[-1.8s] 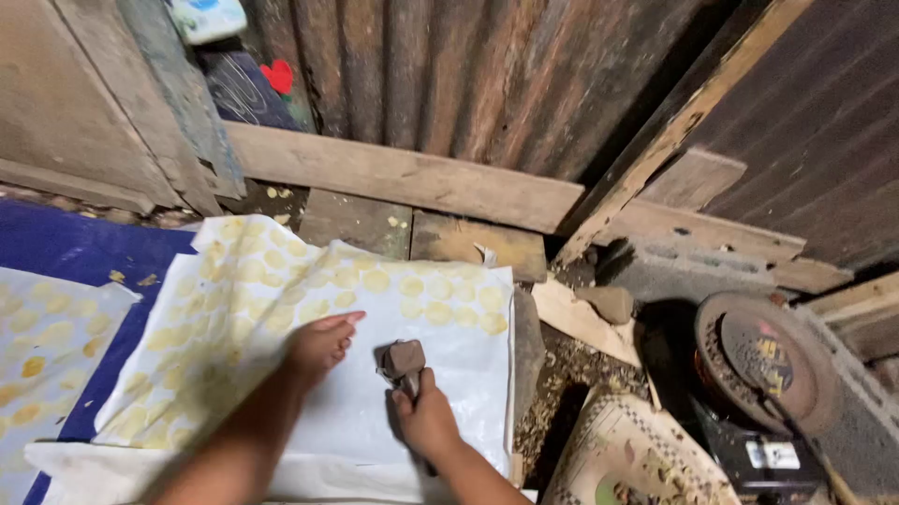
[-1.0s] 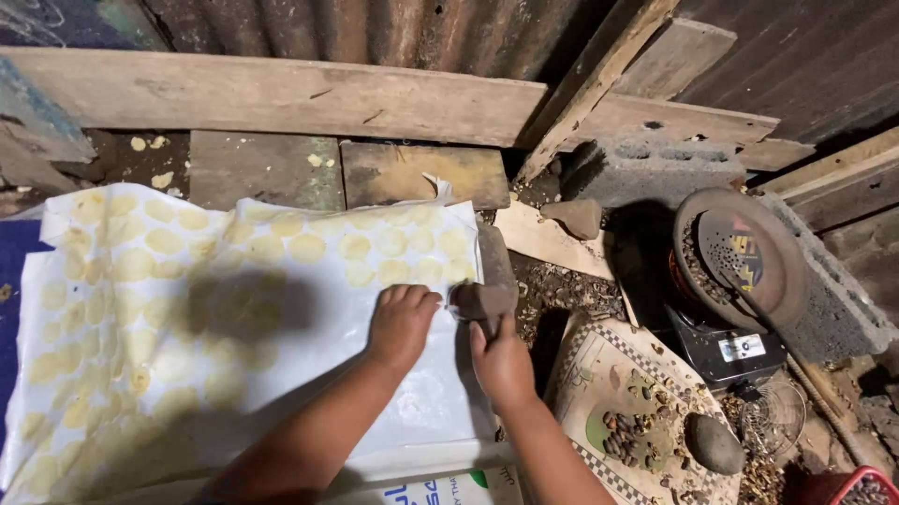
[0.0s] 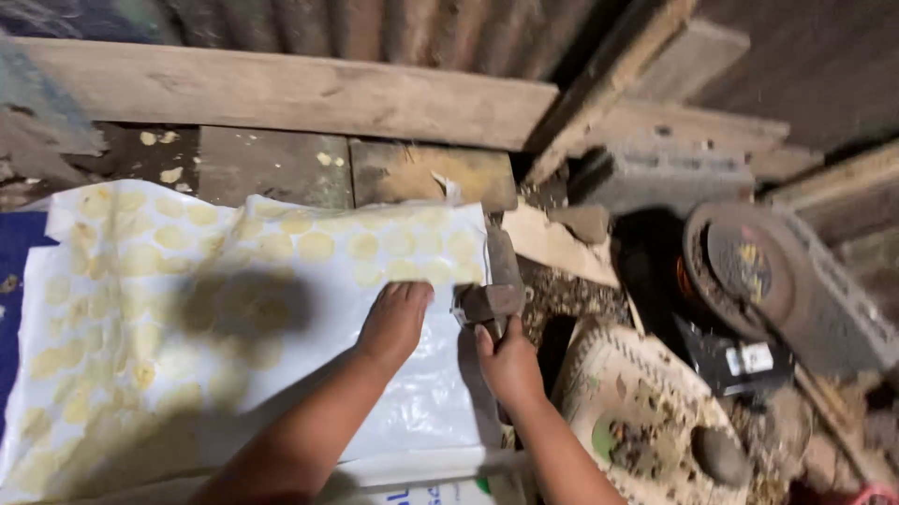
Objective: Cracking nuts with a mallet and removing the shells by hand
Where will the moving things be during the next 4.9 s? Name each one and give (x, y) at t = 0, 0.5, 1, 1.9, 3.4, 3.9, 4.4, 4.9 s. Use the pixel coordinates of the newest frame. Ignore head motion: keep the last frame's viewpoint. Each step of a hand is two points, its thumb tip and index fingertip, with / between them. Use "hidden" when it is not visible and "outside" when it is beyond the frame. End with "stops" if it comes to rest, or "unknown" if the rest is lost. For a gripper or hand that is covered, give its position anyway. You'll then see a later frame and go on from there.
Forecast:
mallet with brown wooden handle: (494, 314) (498, 304) (542, 285) (457, 319) (430, 303) (437, 312) (431, 320) (461, 284)
left hand: (429, 300)/(430, 289) (415, 325)/(416, 311) (436, 307)/(434, 302) (406, 311)/(406, 299) (365, 319)/(366, 302) (352, 345)/(361, 326) (361, 313)/(358, 299) (354, 315)/(345, 298)
right hand: (485, 328)/(516, 323) (487, 318)/(512, 312) (517, 302)/(529, 303) (448, 335)/(468, 333) (417, 327)/(445, 319) (427, 329)/(454, 327) (418, 341)/(448, 332) (442, 297)/(470, 307)

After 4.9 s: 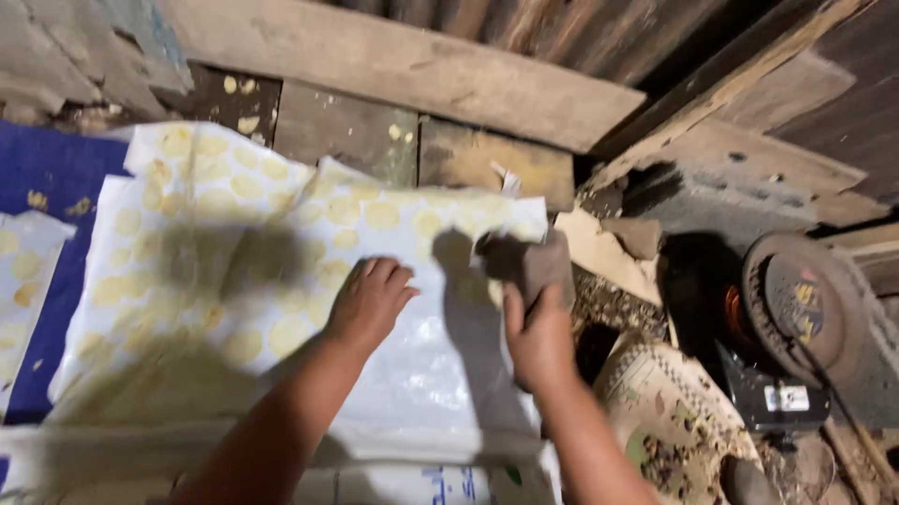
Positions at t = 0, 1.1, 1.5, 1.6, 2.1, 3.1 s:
mallet with brown wooden handle: (528, 281) (459, 288) (537, 250) (554, 250) (484, 264) (421, 304)
left hand: (416, 293)/(411, 275) (394, 292)/(399, 286) (413, 278)/(414, 260) (427, 281)/(425, 248) (395, 300)/(394, 290) (370, 295)/(358, 273)
right hand: (509, 290)/(532, 304) (449, 307)/(476, 298) (514, 270)/(526, 267) (532, 271)/(523, 266) (467, 284)/(498, 280) (423, 318)/(446, 313)

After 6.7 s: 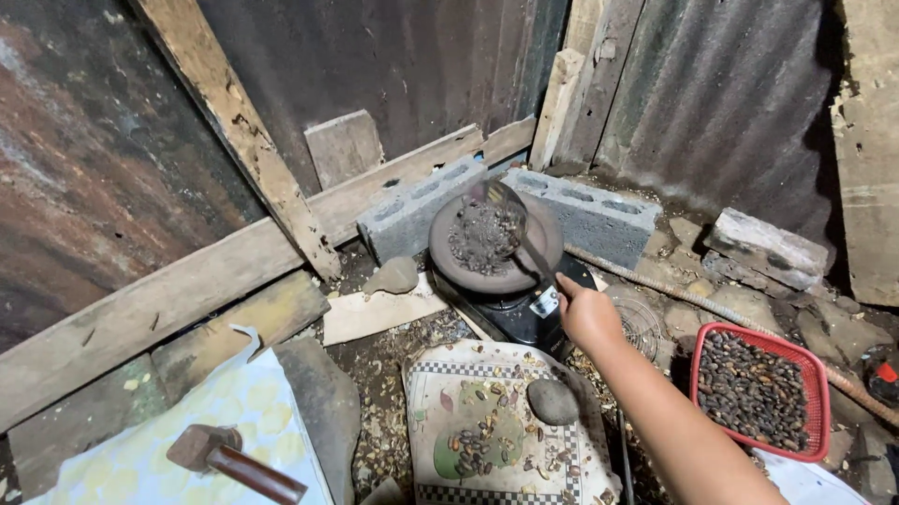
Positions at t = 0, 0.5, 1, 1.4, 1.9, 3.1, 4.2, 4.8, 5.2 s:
perforated metal skimmer with wooden handle: (524, 244) (514, 259) (527, 265) (504, 276) stops
smooth round grey stone: (552, 401) (552, 401) (552, 401) (552, 401) (552, 401) (517, 458) (506, 422) (525, 415) (519, 405)
right hand: (560, 300)/(557, 281) (565, 311)/(554, 292) (563, 302)/(562, 292) (502, 448)/(480, 436) (533, 465)/(531, 452) (500, 481)/(498, 447) (496, 453)/(491, 419) (514, 442)/(508, 406) (506, 433)/(499, 403)

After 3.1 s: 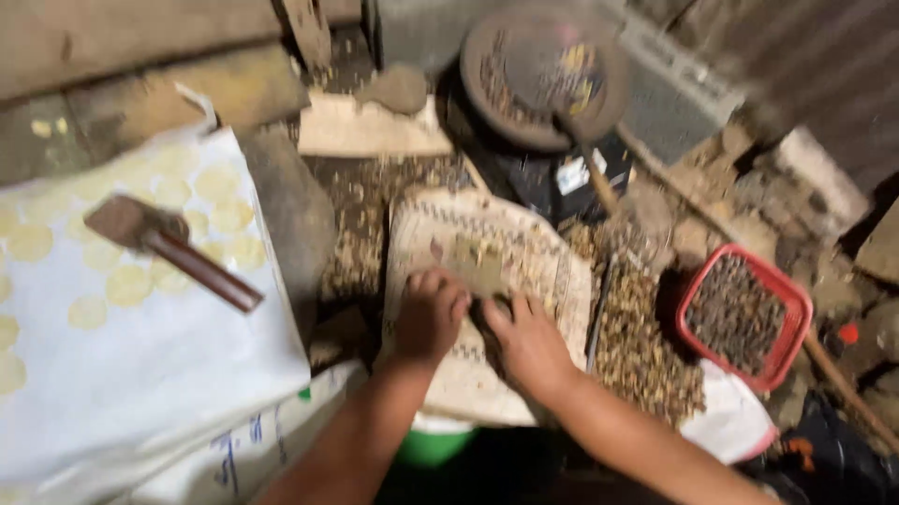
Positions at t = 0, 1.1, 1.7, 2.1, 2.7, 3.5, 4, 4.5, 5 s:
smooth round grey stone: (490, 311) (487, 278) (509, 275) (507, 265) (482, 293) (501, 272) (493, 268) (472, 281) (475, 280)
left hand: (467, 301)/(466, 292) (459, 299)/(461, 282) (469, 298)/(473, 280) (464, 296)/(475, 284) (464, 302)/(463, 281) (474, 295)/(469, 278) (462, 282)/(461, 273) (454, 297)/(453, 277) (453, 290)/(452, 281)
right hand: (486, 325)/(490, 296) (486, 300)/(488, 268) (510, 295)/(513, 260) (505, 284)/(505, 254) (489, 306)/(488, 270) (499, 289)/(503, 254) (491, 294)/(494, 262) (474, 300)/(473, 268) (483, 303)/(479, 271)

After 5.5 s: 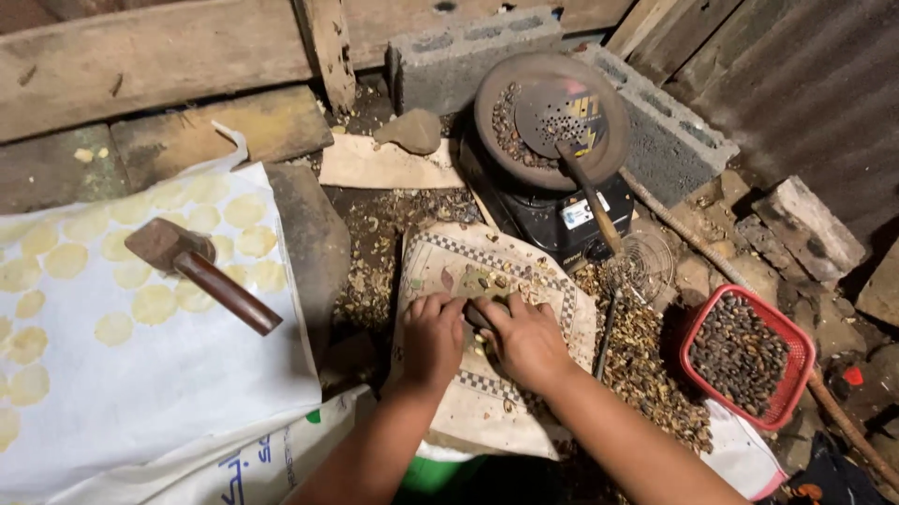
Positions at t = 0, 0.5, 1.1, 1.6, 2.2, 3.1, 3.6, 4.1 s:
smooth round grey stone: (480, 314) (485, 314) (489, 300) (490, 298) (483, 304) (485, 303) (505, 305) (543, 316)
left hand: (462, 322)/(465, 303) (466, 323)/(462, 312) (455, 328)/(458, 313) (458, 324)/(455, 309) (454, 322)/(453, 311) (454, 320)/(456, 312) (431, 325)/(443, 310) (435, 396)/(450, 378)
right hand: (486, 331)/(483, 299) (494, 344)/(489, 308) (487, 317)/(492, 286) (488, 312)/(496, 283) (485, 337)/(488, 302) (488, 322)/(492, 292) (511, 321)/(502, 293) (477, 318)/(467, 310)

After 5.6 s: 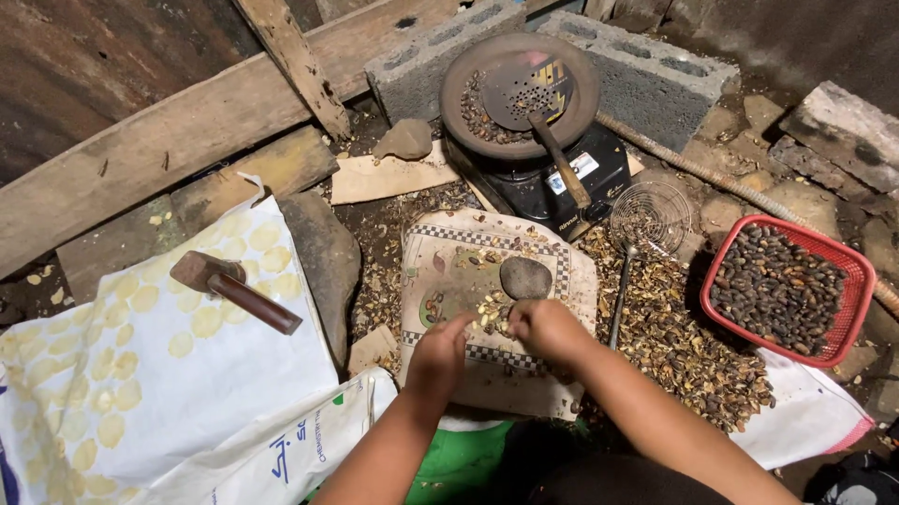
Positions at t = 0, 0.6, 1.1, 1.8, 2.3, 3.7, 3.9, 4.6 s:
handful of pale shelled kernels: (489, 313) (489, 313) (489, 313) (467, 328) (450, 340) (428, 346) (409, 342) (433, 342)
left hand: (464, 334)/(474, 321) (468, 329)/(475, 322) (457, 332)/(467, 321) (468, 337)/(472, 340) (465, 334)/(467, 325) (425, 321)/(438, 317) (400, 312)/(418, 326) (419, 324)/(437, 314)
right hand: (513, 340)/(514, 332) (522, 336)/(524, 331) (507, 333)/(512, 333) (505, 321)/(499, 313) (505, 318)/(507, 315) (487, 321)/(485, 316) (470, 311)/(464, 302) (491, 336)/(485, 331)

